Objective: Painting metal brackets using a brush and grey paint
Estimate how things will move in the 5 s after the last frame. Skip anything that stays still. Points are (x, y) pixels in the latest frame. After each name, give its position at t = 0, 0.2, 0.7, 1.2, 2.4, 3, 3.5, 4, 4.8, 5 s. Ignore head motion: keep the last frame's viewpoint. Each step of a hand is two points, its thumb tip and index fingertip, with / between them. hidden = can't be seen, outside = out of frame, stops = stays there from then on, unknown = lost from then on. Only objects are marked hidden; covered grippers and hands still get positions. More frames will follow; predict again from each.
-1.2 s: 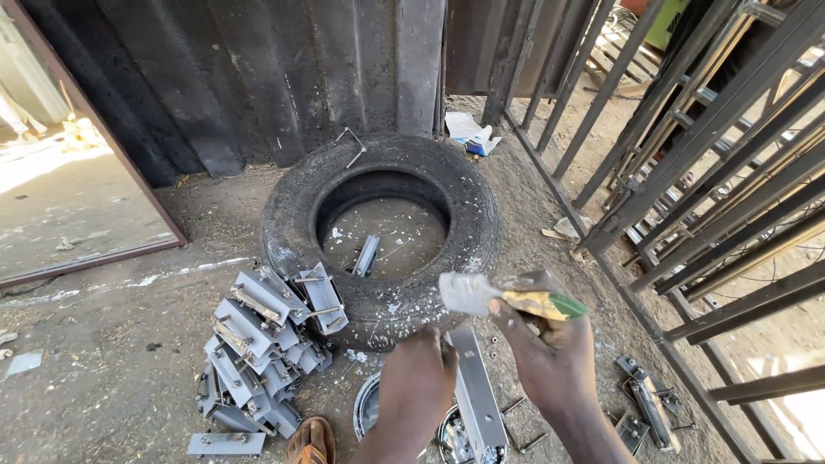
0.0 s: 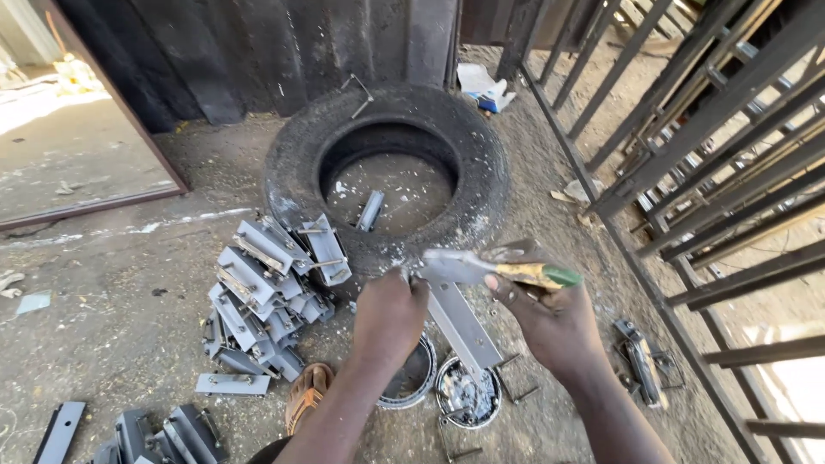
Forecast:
paintbrush with green-tipped wooden handle: (500, 271) (499, 303) (517, 277) (523, 287) (529, 284) (542, 278) (534, 299) (534, 304) stops
grey metal angle bracket: (458, 324) (428, 284) (441, 298) (428, 285) (423, 265) (426, 264) (423, 257) (358, 221) (364, 275) (377, 276)
left hand: (422, 285)/(416, 303) (378, 260)/(383, 285) (396, 268)/(396, 292) (381, 259)/(373, 287) (362, 255)/(370, 277) (362, 252)/(372, 269) (357, 261)/(380, 259) (319, 244)/(339, 244) (318, 289)/(333, 292) (333, 286)/(346, 294)
right hand: (489, 286)/(490, 275) (496, 310)/(492, 306) (503, 290)/(510, 279) (508, 297)/(504, 294) (529, 285)/(529, 287) (536, 285)/(538, 280) (531, 281)/(533, 304) (527, 276)/(520, 303) (510, 292)/(508, 319) (511, 297)/(518, 324)

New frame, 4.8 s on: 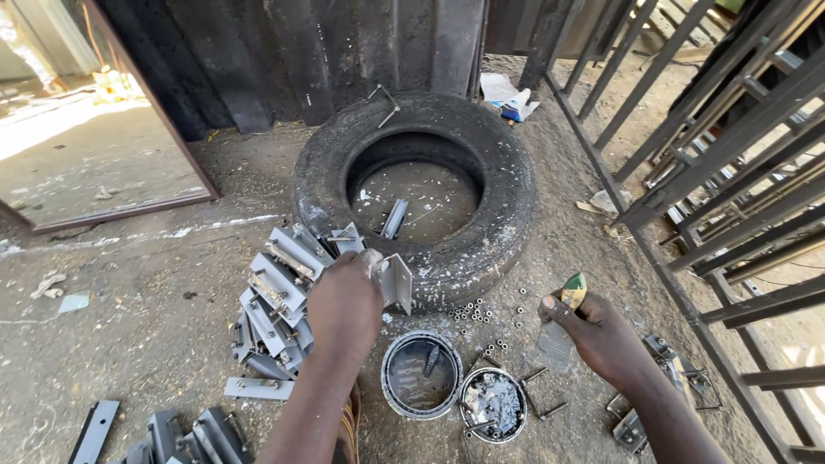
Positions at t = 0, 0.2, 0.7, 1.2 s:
grey metal angle bracket: (397, 282) (410, 284) (411, 288) (423, 260)
left hand: (353, 296)/(367, 299) (367, 293)/(379, 301) (375, 279)/(377, 290) (355, 247)/(370, 241)
right hand: (545, 303)/(542, 330) (546, 308)/(552, 336) (531, 314)/(541, 335) (559, 309)/(559, 336)

